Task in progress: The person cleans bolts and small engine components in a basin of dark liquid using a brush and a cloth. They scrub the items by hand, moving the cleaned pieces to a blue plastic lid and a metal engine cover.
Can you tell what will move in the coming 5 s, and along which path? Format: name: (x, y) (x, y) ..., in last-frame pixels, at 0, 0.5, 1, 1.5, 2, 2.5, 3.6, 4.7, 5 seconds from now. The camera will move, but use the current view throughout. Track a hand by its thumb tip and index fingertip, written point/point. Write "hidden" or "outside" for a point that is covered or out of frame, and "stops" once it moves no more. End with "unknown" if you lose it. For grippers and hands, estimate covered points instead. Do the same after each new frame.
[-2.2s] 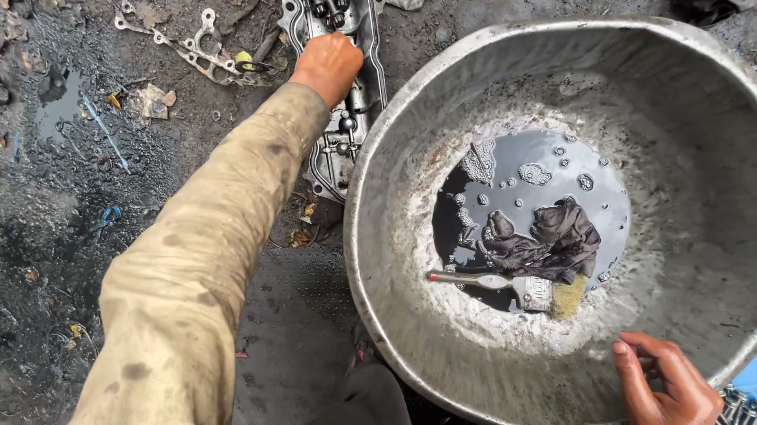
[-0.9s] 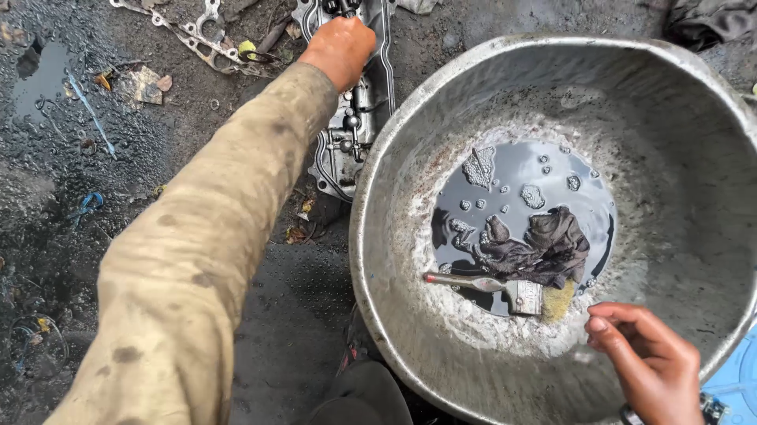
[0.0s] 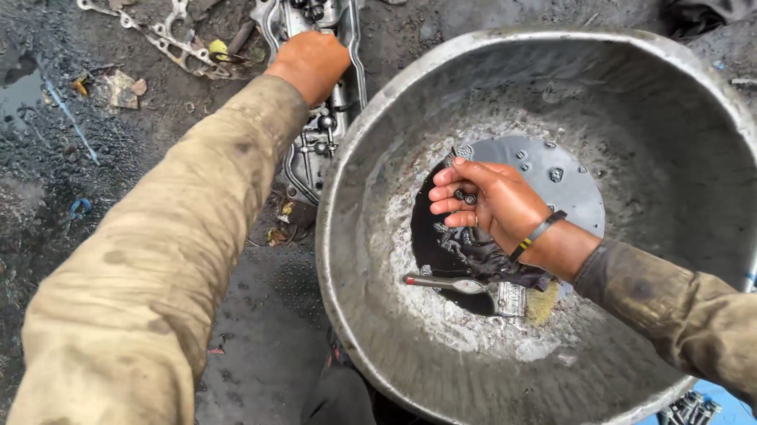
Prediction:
handful of small black valve seals: (465, 196) (488, 203) (493, 204) (499, 201) (495, 194) (482, 193) (505, 212) (520, 211) (523, 209)
left hand: (321, 71)/(327, 68) (303, 72)/(312, 68) (300, 73)/(309, 68) (305, 84)/(312, 81) (328, 58)/(328, 43) (352, 92)/(347, 81) (307, 62)/(313, 55) (297, 71)/(311, 60) (325, 67)/(328, 47)
right hand: (461, 159)/(442, 182) (484, 166)/(465, 189) (490, 166)/(471, 189) (517, 150)/(477, 184) (515, 143)/(475, 177) (501, 140)/(461, 174) (488, 182)/(495, 210) (506, 180)/(506, 211) (507, 180)/(508, 210)

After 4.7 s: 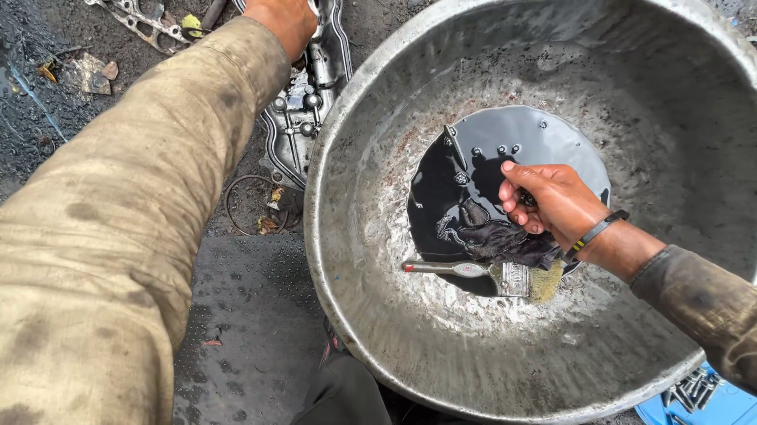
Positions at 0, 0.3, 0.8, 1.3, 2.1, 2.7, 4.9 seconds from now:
handful of small black valve seals: (525, 198) (528, 196) (528, 193) (528, 188) (505, 193) (518, 214) (515, 212)
left hand: (273, 48)/(287, 35) (303, 42)/(305, 18) (315, 35)/(323, 13) (312, 18)/(313, 6) unknown
right hand: (509, 165)/(509, 199) (510, 164)/(511, 198) (511, 159)/(510, 194) (512, 152)/(509, 189) (503, 150)/(482, 184) (508, 174)/(496, 207) (505, 174)/(492, 205)

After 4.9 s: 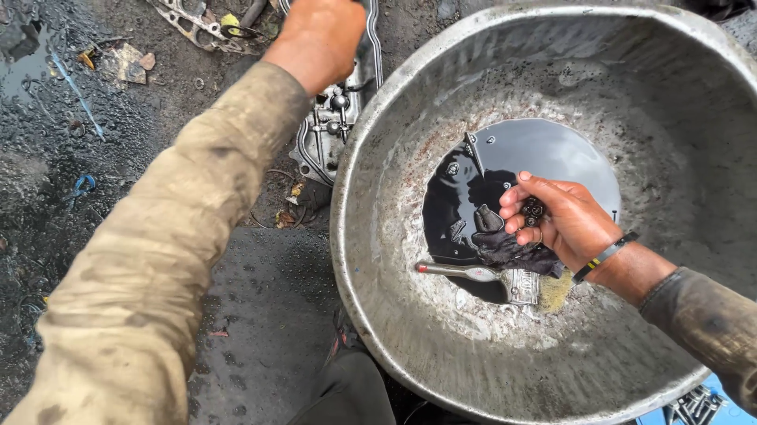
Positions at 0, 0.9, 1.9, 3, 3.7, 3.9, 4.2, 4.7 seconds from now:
handful of small black valve seals: (532, 211) (542, 217) (527, 219) (537, 229) (539, 231) (541, 230) (544, 232) (528, 197)
left hand: (340, 39)/(347, 20) (344, 68)/(346, 62) (337, 49)/(346, 37) (327, 89)/(330, 85) (323, 87)/(330, 85) (330, 85)/(336, 82) (327, 88)/(335, 82) (408, 42)/(404, 35)
right hand: (525, 174)/(510, 204) (528, 176)/(538, 209) (521, 174)/(509, 214) (531, 190)/(519, 222) (533, 193)/(521, 227) (535, 191)/(524, 225) (539, 192)/(525, 225) (531, 153)/(506, 187)

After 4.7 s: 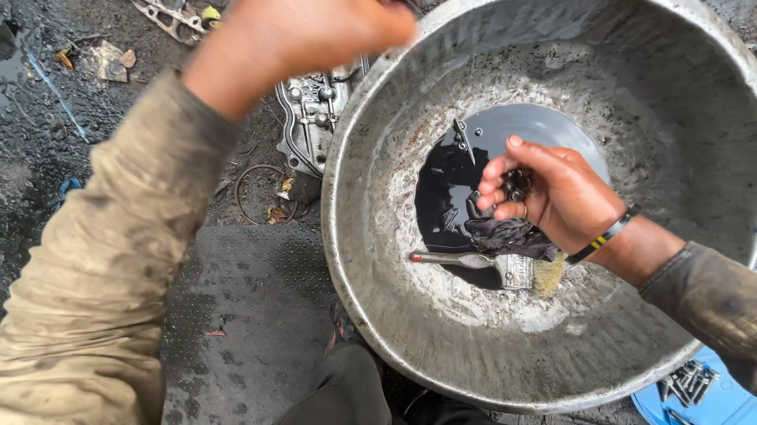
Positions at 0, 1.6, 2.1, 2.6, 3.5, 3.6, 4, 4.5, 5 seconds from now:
silver metal engine cover: (317, 94) (317, 94) hidden hidden (324, 55) (330, 57) (321, 71) (320, 77) (295, 69)
right hand: (517, 141)/(495, 176) (527, 215)/(560, 230) (538, 205)/(569, 226) (522, 240)/(560, 237) (484, 217)/(519, 235) (481, 222)/(514, 239) (467, 227)/(498, 248) (473, 231)/(506, 251) (486, 243)/(517, 262)

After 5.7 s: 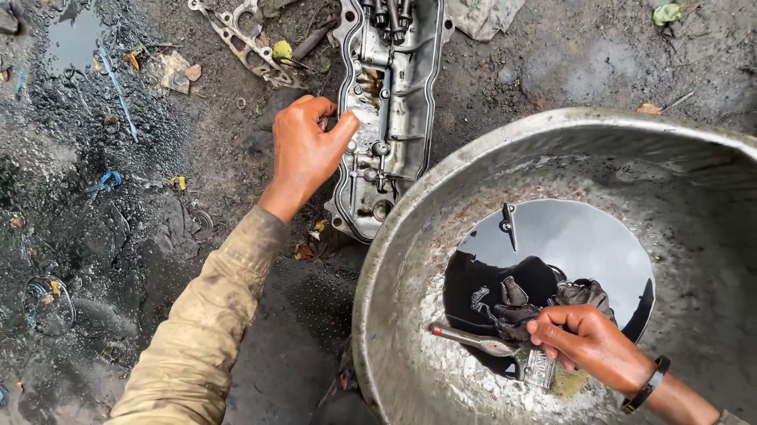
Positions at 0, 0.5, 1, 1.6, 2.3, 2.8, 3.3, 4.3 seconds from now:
handful of small black valve seals: hidden hidden hidden (612, 385) (614, 403) (606, 395) (589, 387) (584, 374)
left hand: (347, 115)/(331, 120) (345, 105)/(339, 117) (325, 121)/(339, 108) (578, 323)/(597, 365) (607, 345)/(626, 391) (601, 350)/(631, 402) (590, 344)/(644, 366) (570, 380)/(628, 350)
right hand: (536, 324)/(536, 343) (539, 326)/(536, 344) (556, 304)/(540, 312) (600, 394)/(573, 367) (646, 424)/(595, 372) (635, 412)/(594, 367) (667, 424)/(621, 381) outside/(610, 387)

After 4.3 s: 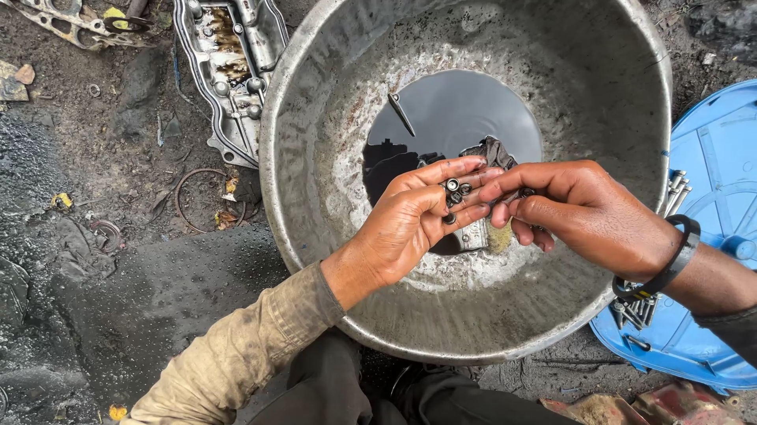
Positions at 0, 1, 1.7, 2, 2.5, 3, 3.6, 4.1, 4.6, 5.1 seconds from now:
handful of small black valve seals: (458, 196) (476, 202) (468, 197) (467, 196) (474, 196) (475, 199) (460, 195) (459, 207) (456, 207) hidden
left hand: (445, 202)/(481, 161) (434, 169)/(489, 166) (442, 179)/(484, 160) (440, 175)/(483, 161) (439, 177)/(483, 167) (441, 175)/(489, 168) (431, 170)/(484, 160) (448, 178)/(487, 178) (461, 184)/(466, 207) (542, 269)/(547, 227)
right hand: (518, 204)/(481, 198) (526, 204)/(471, 176) (554, 185)/(511, 164) (553, 186)/(512, 164) (535, 192)/(484, 166) (509, 196)/(467, 172) (500, 204)/(445, 175) (495, 221)/(456, 186) (513, 182)/(497, 170) (514, 191)/(472, 211)

